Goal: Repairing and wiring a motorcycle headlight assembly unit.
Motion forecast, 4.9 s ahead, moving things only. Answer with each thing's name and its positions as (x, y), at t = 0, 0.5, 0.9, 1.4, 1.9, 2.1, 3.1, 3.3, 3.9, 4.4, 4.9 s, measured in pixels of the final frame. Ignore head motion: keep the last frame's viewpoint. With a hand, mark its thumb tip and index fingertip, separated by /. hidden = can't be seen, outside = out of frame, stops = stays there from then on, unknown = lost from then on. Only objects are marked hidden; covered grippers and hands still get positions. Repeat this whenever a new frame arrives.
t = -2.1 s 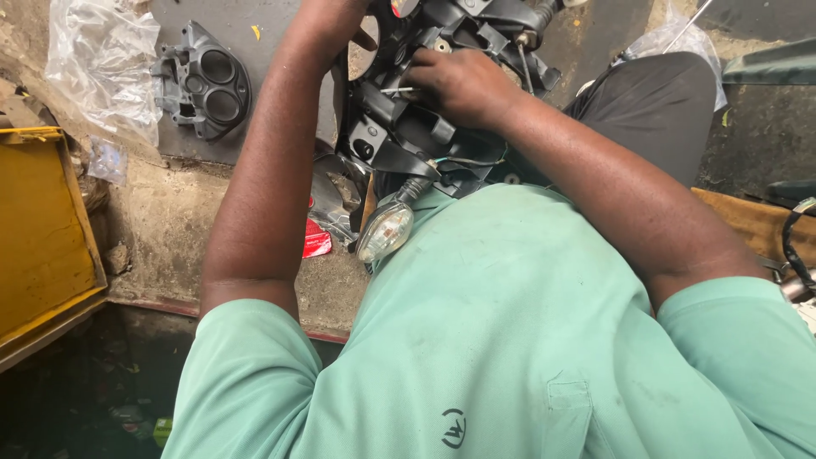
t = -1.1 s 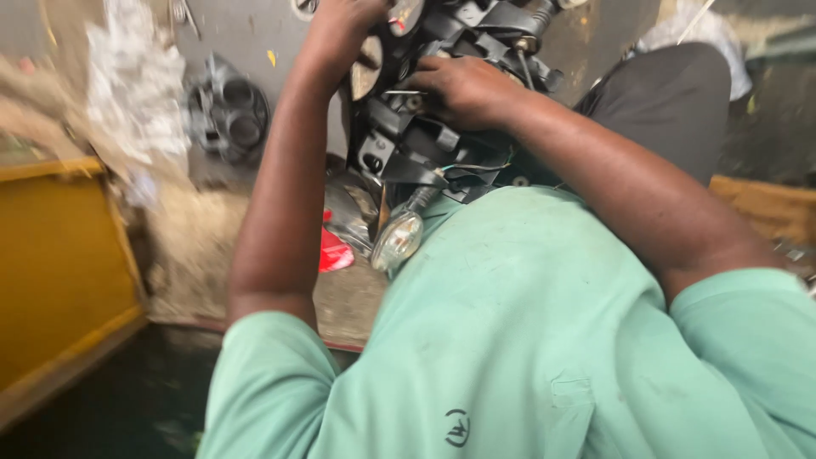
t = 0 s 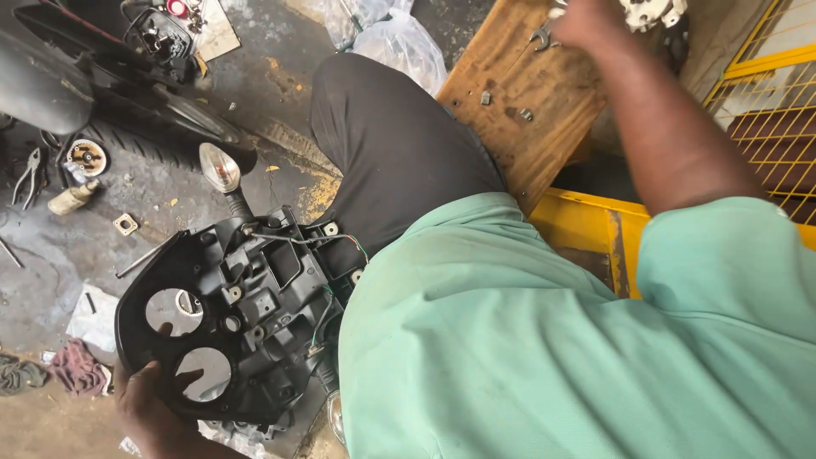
black headlight housing with turn signals: (236, 319) (205, 327) (188, 334) (191, 341) (193, 339) (193, 338) (192, 340) (197, 338) stops
small green-handled screwdriver: (200, 317) (182, 311) (168, 305) (178, 303) (183, 300) (186, 303) (189, 303) (187, 290) (160, 314) (161, 313) (166, 294)
round metal bushing washer: (331, 229) (303, 224) hidden hidden hidden hidden hidden hidden hidden hidden hidden
round metal bushing washer: (358, 275) (333, 274) (306, 298) (299, 304) (301, 303) (299, 302) (297, 299) (300, 297) stops
left hand: (154, 359)/(137, 320) (114, 380)/(84, 363) (89, 386)/(69, 357) (96, 382)/(64, 350) (100, 379)/(82, 346) (100, 379)/(84, 347) (98, 381)/(80, 348) (97, 377)/(95, 348) (102, 372)/(93, 344) (101, 367)/(101, 341) (101, 374)/(79, 340)

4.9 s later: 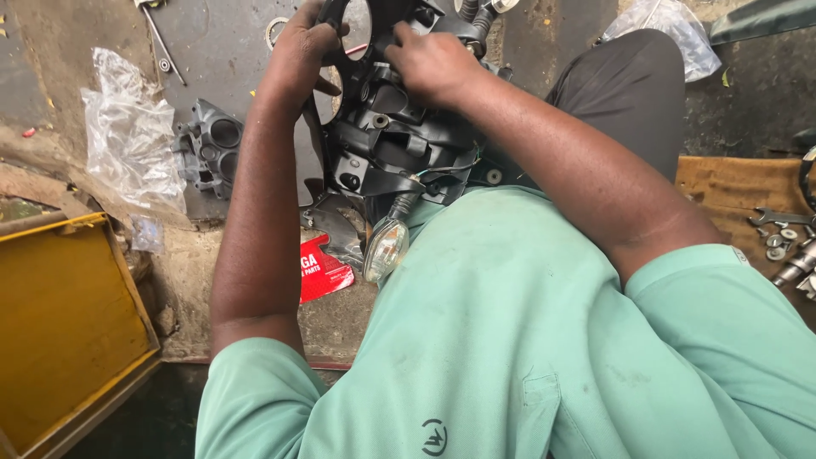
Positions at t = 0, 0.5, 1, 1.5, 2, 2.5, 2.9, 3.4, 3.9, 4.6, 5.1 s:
black headlight housing with turn signals: (395, 108) (408, 96) (408, 93) (397, 96) (399, 114) (410, 99) (407, 94) (414, 104) stops
small green-handled screwdriver: (410, 51) (438, 45) (418, 13) (454, 1) (814, 227) (746, 189) (540, 115) (526, 124) (526, 143) (536, 138) (538, 128)
round metal bushing washer: hidden hidden hidden hidden (513, 139) (523, 127) hidden hidden hidden hidden hidden
round metal bushing washer: (493, 176) (499, 173) (503, 173) (498, 176) (490, 192) (499, 181) (501, 174) (505, 180) (508, 180) stops
left hand: (330, 42)/outside (326, 41)/(333, 3) (327, 44)/outside (325, 37)/(332, 3) (326, 78)/(343, 36) (333, 54)/(336, 5) (323, 50)/(338, 5) (333, 53)/(344, 12) stops
right hand: (411, 72)/(398, 53) (433, 62)/(432, 43) (429, 37)/(434, 24) (457, 20)/outside (788, 226)/(796, 222) (768, 148)/(764, 148) (536, 130)/(531, 109) (541, 134)/(532, 120) (544, 134)/(546, 127) (544, 124)/(543, 115) (541, 134)/(534, 121)

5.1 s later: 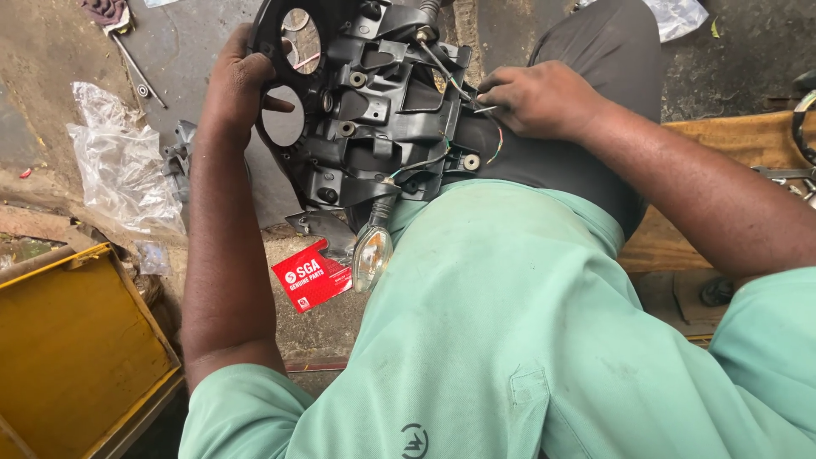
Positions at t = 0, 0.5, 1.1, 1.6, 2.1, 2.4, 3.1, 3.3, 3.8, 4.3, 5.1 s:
black headlight housing with turn signals: (360, 105) (360, 106) (360, 95) (357, 91) (359, 93) (358, 94) (359, 97) (359, 96) (360, 92) (343, 113) (354, 97)
small green-handled screwdriver: (488, 108) (480, 99) (522, 66) (506, 67) (513, 78) (488, 83) (465, 101) (472, 103) (489, 112) (724, 93) (569, 138)
round metal bushing washer: (472, 162) (471, 162) (476, 152) (474, 150) (477, 151) (472, 154) (472, 158) (474, 155) (474, 158) (459, 176) (471, 164)
left hand: (266, 70)/(273, 28) (267, 70)/(272, 25) (263, 71)/(268, 20) (263, 68)/(269, 21) (262, 72)/(268, 21) (261, 72)/(267, 21) (266, 72)/(277, 23) (265, 71)/(276, 22) (265, 70)/(276, 22) (264, 104)/(269, 48) (268, 66)/(268, 15)
right hand: (492, 114)/(483, 102) (490, 112)/(484, 96) (507, 83)/(513, 84) (484, 91)/(503, 94) (498, 90)/(502, 82) (496, 101)/(488, 77) (502, 108)/(492, 90) (499, 111)/(491, 87) (499, 117)/(489, 76) (701, 98)/(717, 92) (748, 119)/(755, 117)

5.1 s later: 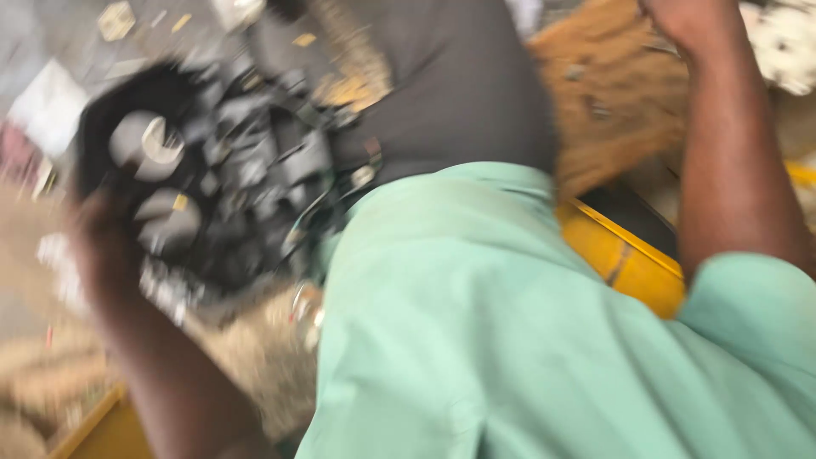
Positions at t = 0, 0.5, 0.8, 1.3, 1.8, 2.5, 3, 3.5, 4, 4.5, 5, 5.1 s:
black headlight housing with turn signals: (214, 179) (220, 183) (222, 183) (223, 191) (222, 194) (224, 192) (227, 193) (221, 186) (217, 181) (208, 185) stops
small green-handled screwdriver: (418, 117) (341, 191) (339, 199) (341, 210) hidden hidden hidden (368, 152) (380, 169) stops
round metal bushing washer: (362, 176) hidden hidden hidden hidden hidden hidden (351, 179) stops
left hand: (107, 203)/(86, 156) (110, 206)/(89, 155) (118, 205)/(99, 161) (124, 206)/(110, 169) (125, 207)/(111, 171) (128, 205)/(109, 166) (130, 208)/(112, 169) (112, 205)/(91, 183) (211, 201)/(165, 182) (298, 189)/(262, 160) (293, 185)/(264, 162) (293, 185)/(265, 162)
right hand: (588, 4)/outside (366, 176)/(336, 179) (353, 189)/(346, 179) (354, 197)/(350, 188) (351, 195)/(349, 190) (356, 188)/(358, 182) (354, 193)/(347, 189) (392, 163)/(364, 142) (400, 180)/(379, 169) (402, 173)/(381, 171) stops

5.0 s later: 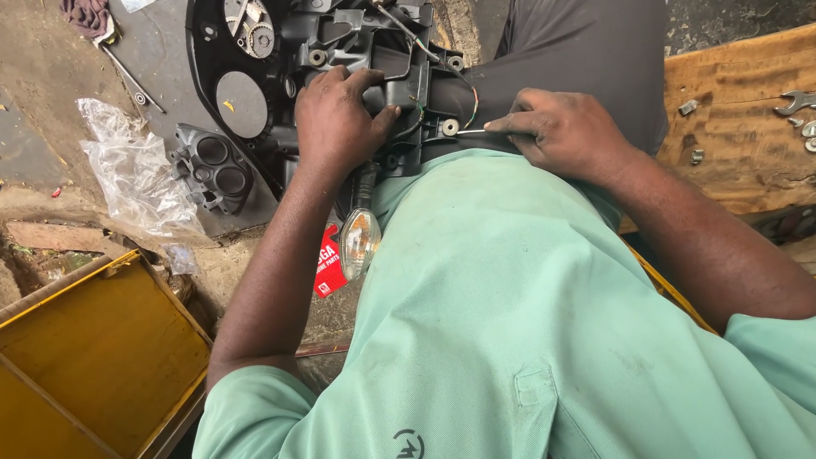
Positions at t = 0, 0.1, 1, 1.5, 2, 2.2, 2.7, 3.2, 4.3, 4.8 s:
black headlight housing with turn signals: (312, 84) (313, 84) (299, 79) (295, 85) (296, 87) (296, 86) (297, 85) (299, 92) (304, 90) (303, 75)
small green-handled screwdriver: (487, 130) (486, 130) (478, 98) (454, 94) (453, 97) (452, 91) (454, 90) (453, 78) (454, 77) (510, 55)
round metal bushing washer: (450, 126) (449, 126) (434, 84) (435, 87) (436, 87) (433, 79) (435, 79) (436, 84) (437, 84) (492, 57)
left hand: (393, 113)/(374, 79) (393, 112)/(374, 79) (377, 91)/(353, 68) (377, 94)/(354, 72) (378, 97)/(352, 73) (376, 90)/(351, 70) (376, 91)/(350, 72) (377, 96)/(350, 74) (381, 98)/(353, 73) (387, 93)/(355, 69)
right hand: (511, 138)/(492, 131) (510, 134)/(491, 131) (484, 115)/(473, 96) (471, 108)/(460, 91) (456, 107)/(451, 89) (454, 99)/(451, 84) (459, 96)/(453, 80) (428, 90)/(457, 87) (430, 94)/(456, 86) (496, 52)/(504, 47)

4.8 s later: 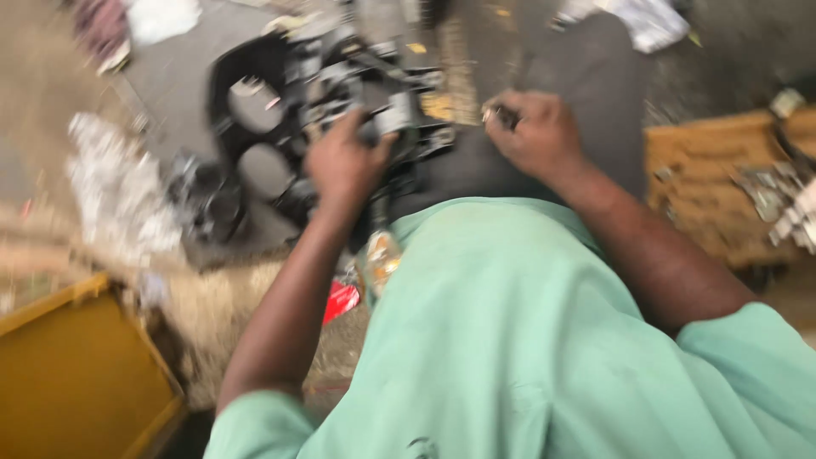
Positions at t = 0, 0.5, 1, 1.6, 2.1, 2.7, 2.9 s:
black headlight housing with turn signals: (319, 115) (319, 129) (318, 123) (314, 138) (316, 141) (313, 144) (320, 146)
small green-handled screwdriver: (504, 116) (802, 158) (756, 154) (478, 138) (459, 119) (458, 125) (462, 129)
left hand: (392, 137)/(365, 114) (390, 147)/(366, 127) (391, 136)/(367, 114) (392, 162)/(368, 148) (397, 156)/(366, 152) (416, 121)/(383, 94) (440, 148)/(420, 113)
right hand: (493, 112)/(498, 109) (774, 159)/(788, 160) (763, 138)/(770, 126) (478, 150)/(472, 130) (444, 136)/(441, 120) (444, 143)/(441, 133) (448, 147)/(444, 135)

